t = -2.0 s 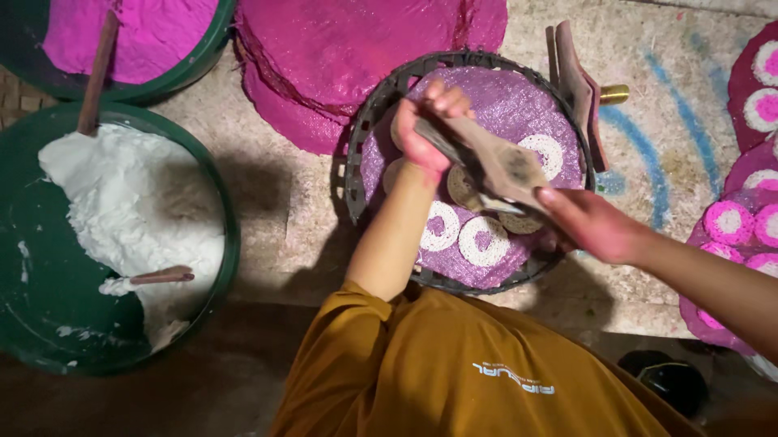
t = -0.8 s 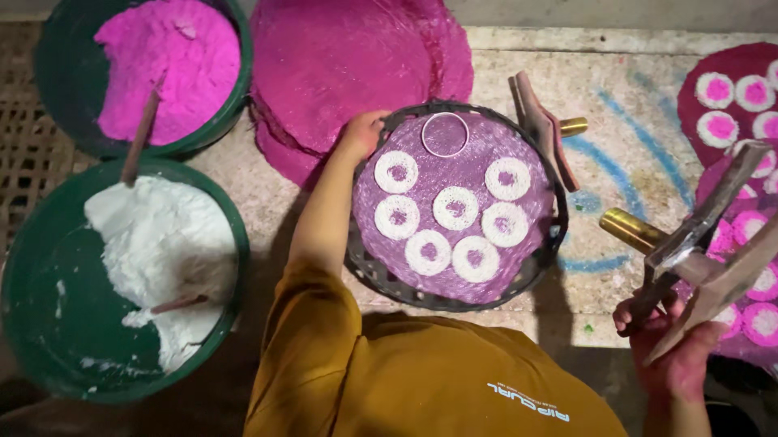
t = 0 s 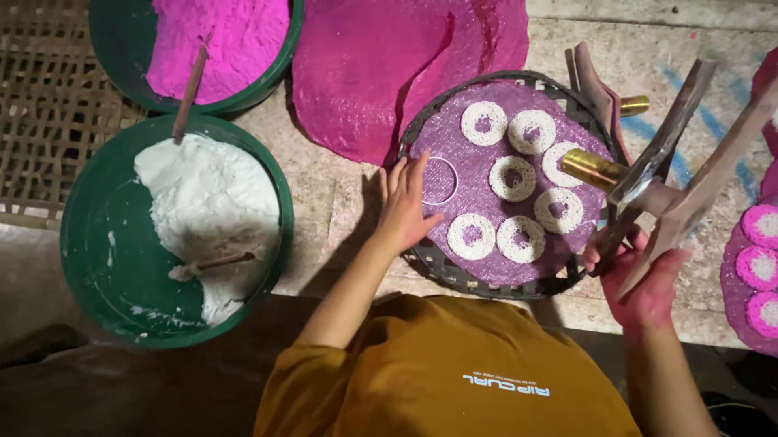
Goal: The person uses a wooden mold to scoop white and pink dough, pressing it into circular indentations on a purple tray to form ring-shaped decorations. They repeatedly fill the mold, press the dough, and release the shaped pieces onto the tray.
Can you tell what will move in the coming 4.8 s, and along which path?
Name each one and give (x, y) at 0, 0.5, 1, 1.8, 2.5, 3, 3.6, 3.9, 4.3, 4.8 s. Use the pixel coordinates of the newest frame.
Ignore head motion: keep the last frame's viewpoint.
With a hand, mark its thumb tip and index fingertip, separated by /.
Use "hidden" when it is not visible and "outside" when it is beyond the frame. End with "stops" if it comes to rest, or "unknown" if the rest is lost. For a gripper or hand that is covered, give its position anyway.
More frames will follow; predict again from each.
wooden dough press with dark lower handle and brass nozzle: (663, 200) (631, 215) (476, 177) (461, 134) (526, 149) (630, 201) (539, 240) (449, 400) outside outside
round black woven tray with purple mesh liner: (508, 185) (494, 192) stops
thin pale plastic ring mold: (435, 181) (445, 168) (420, 163) (420, 163) (420, 163) (435, 178) (416, 218) (409, 233) stops
left hand: (441, 217)/(420, 154) (453, 198)/(440, 130) (365, 92)/(416, 92) (376, 82)/(389, 98) (436, 138)/(437, 116) (438, 213)/(420, 144) (453, 278)/(449, 206) outside/(493, 393) outside/(382, 402) outside
right hand: (698, 256)/(618, 236) (656, 275)/(597, 230) (523, 184)/(515, 228) (480, 152)/(508, 159) (559, 169)/(558, 194) (657, 251)/(606, 237) (549, 310)/(552, 276) (510, 408)/(505, 330) outside/(462, 418) (148, 289)/(93, 308)

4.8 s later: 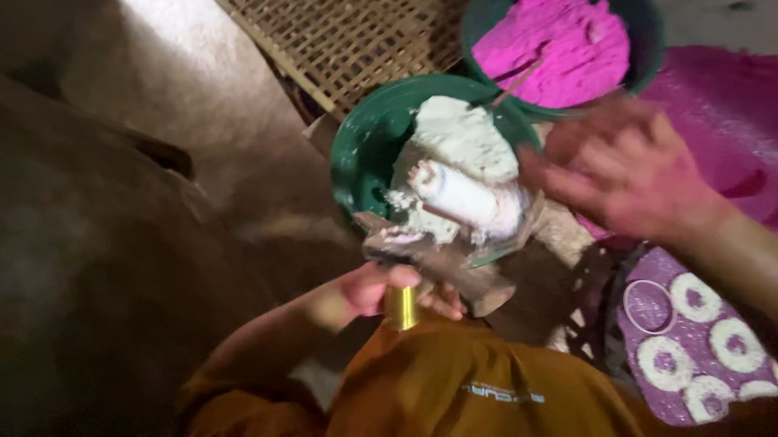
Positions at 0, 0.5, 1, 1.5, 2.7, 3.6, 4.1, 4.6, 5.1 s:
wooden dough press with dark lower handle and brass nozzle: (438, 249) (337, 172) (347, 166) (427, 184) (384, 132) (492, 195) (770, 395) outside outside
wooden spatula with white dough on its tip: (443, 204) (442, 211) (473, 264) (468, 190) (430, 188) (460, 193) (477, 196) stops
left hand: (402, 278)/(441, 279) (364, 173)/(335, 150) (370, 169)/(342, 139) (446, 207)/(434, 157) (403, 143)/(379, 105) (467, 238)/(475, 240) (680, 315)/(711, 340) outside (722, 209)/(743, 222)
right hand: (561, 185)/(544, 168) (446, 222)/(427, 213) (514, 283)/(475, 257) (507, 210)/(491, 198) (449, 219)/(440, 185) (584, 199)/(597, 121) outside outside outside/(757, 397)

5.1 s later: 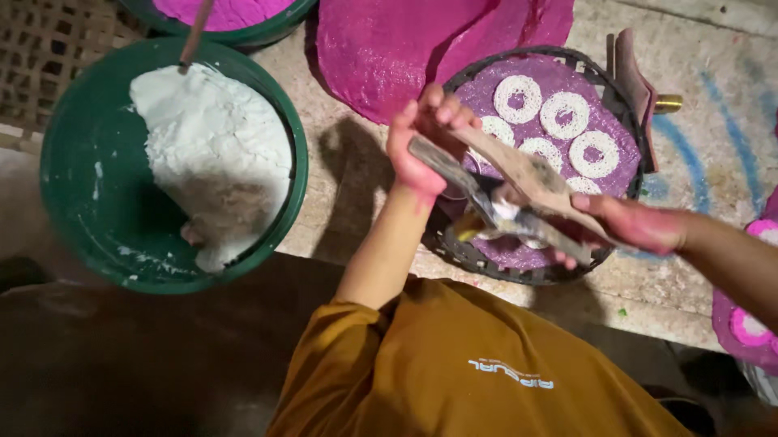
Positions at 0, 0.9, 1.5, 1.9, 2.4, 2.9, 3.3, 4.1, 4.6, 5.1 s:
wooden dough press with dark lower handle and brass nozzle: (517, 194) (475, 141) (482, 157) (636, 159) (649, 173) outside (409, 12) stops
pink-stained wooden dough press with brass nozzle: (636, 100) (636, 100) (636, 100) (636, 100) (636, 100) (636, 100) (631, 98) (571, 250) (394, 411) (114, 340)
thin pale plastic ring mold: (455, 182) (455, 182) (455, 182) (456, 172) (422, 146) (363, 224) (352, 226) (372, 232) stops
left hand: (408, 109)/(432, 111) (365, 74)/(378, 84) (381, 91)/(396, 101) (458, 207)/(456, 128) (438, 187)/(404, 109) (381, 252)/(351, 190) (374, 251)/(344, 193) (530, 262)/(532, 199) (379, 399)/(388, 365) (135, 337)/(168, 289)
right hand: (573, 198)/(543, 240) (506, 159)/(513, 170) (527, 169)/(542, 201) (682, 205)/(619, 193) (681, 230)/(623, 191) (411, 37)/(447, 12) (643, 82)/(671, 78) (632, 286)/(615, 242) outside/(446, 363) (227, 375)/(253, 315)

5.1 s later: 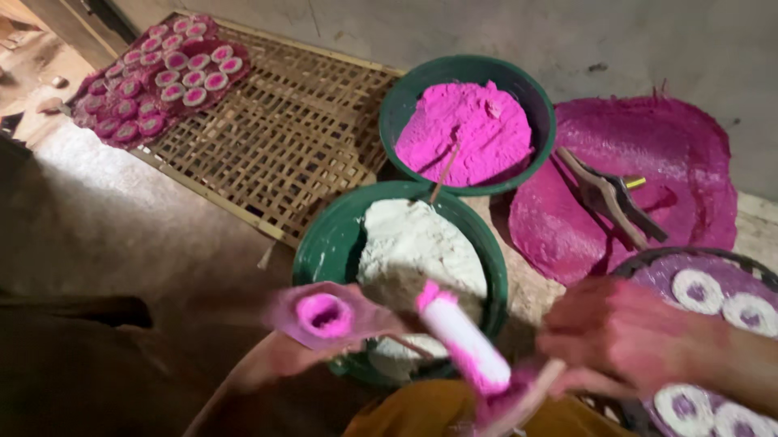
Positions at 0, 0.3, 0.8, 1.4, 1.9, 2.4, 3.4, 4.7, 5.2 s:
pink-stained wooden dough press with brass nozzle: (407, 346) (378, 211) (352, 112) (355, 120) (337, 122) (422, 211) (372, 266) (355, 246) (363, 223)
wooden spatula with pink dough on its tip: (446, 170) (462, 152) (485, 126) (427, 113) (439, 153) (483, 203) (444, 281) (387, 244) (415, 240)
left hand: (383, 357)/(409, 328) (380, 261)/(398, 268) (375, 136)/(368, 132) (378, 145)/(377, 139) (362, 140)/(364, 141) (422, 235)/(408, 192) (371, 244)/(389, 230) (376, 241)/(333, 203) (385, 228)/(324, 187)
right hand: (550, 397)/(565, 357) (464, 112)/(451, 87) (506, 129)/(510, 109) (437, 123)/(434, 121) (456, 159)/(434, 149) (534, 203)/(513, 188) (512, 288)/(475, 264) (451, 285)/(416, 242) (447, 268)/(435, 235)

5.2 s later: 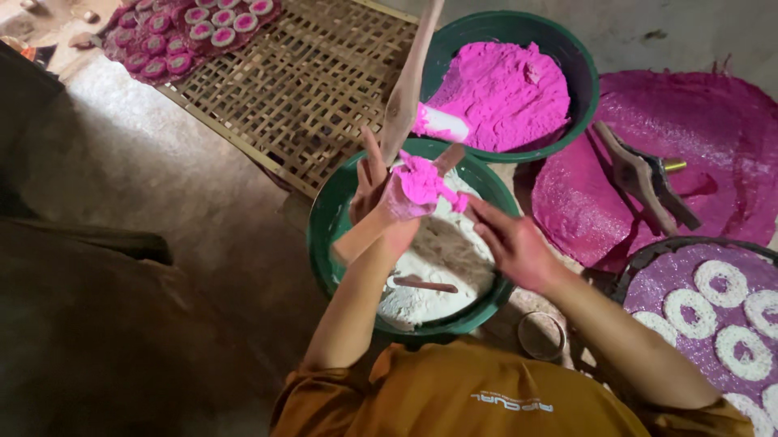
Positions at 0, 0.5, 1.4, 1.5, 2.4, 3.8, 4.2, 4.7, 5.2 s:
pink-stained wooden dough press with brass nozzle: (404, 170) (386, 166) (416, 210) (415, 211) (416, 207) outside (767, 289) (751, 282) outside
wooden spatula with pink dough on its tip: (450, 197) (444, 215) (511, 190) (513, 190) hidden (641, 114) stops
left hand: (418, 185)/(362, 138) (404, 197)/(386, 161) (405, 254)/(417, 235) (406, 255)/(419, 231) (410, 255)/(423, 226) (746, 199)/outside (676, 192)/(699, 204) (683, 183)/(708, 195) (719, 231)/(742, 239)
right hand: (478, 229)/(469, 195) (497, 231)/(477, 202) (536, 216)/(524, 182) (535, 216)/(524, 181) (531, 118)/(543, 72) outside outside/(777, 352) outside/(755, 335) outside

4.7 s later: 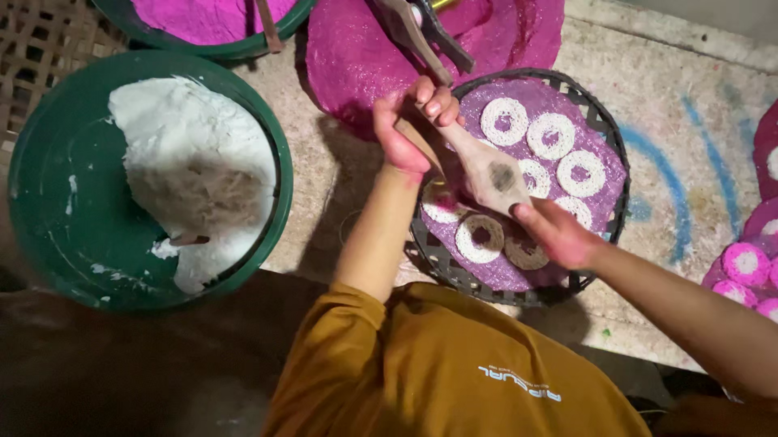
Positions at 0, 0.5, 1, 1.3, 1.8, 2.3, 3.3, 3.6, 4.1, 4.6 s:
pink-stained wooden dough press with brass nozzle: (489, 176) (534, 219) (519, 224) (579, 252) (621, 197) (541, 211) (580, 228) (572, 231) (583, 194) (571, 176)
round black woven tray with purple mesh liner: (518, 186) (518, 186) (518, 186) (518, 186) (519, 176) (534, 185) stops
left hand: (396, 93)/(422, 102) (447, 135)/(466, 139) (438, 132)/(468, 142) (416, 205)/(375, 173) (411, 147)/(414, 117) (447, 108)/(481, 132) (510, 125)/(525, 148) (510, 127)/(526, 156) (517, 88)/(532, 115) (501, 80)/(513, 105)
right hand: (525, 208)/(518, 207) (573, 253)/(555, 273) (555, 256)/(529, 255) (623, 299)/(564, 276) (669, 252)/(602, 244) (582, 230)/(560, 268) (624, 257)/(605, 289) (602, 261)/(591, 291) (619, 234)/(589, 265) (595, 206)/(590, 227)

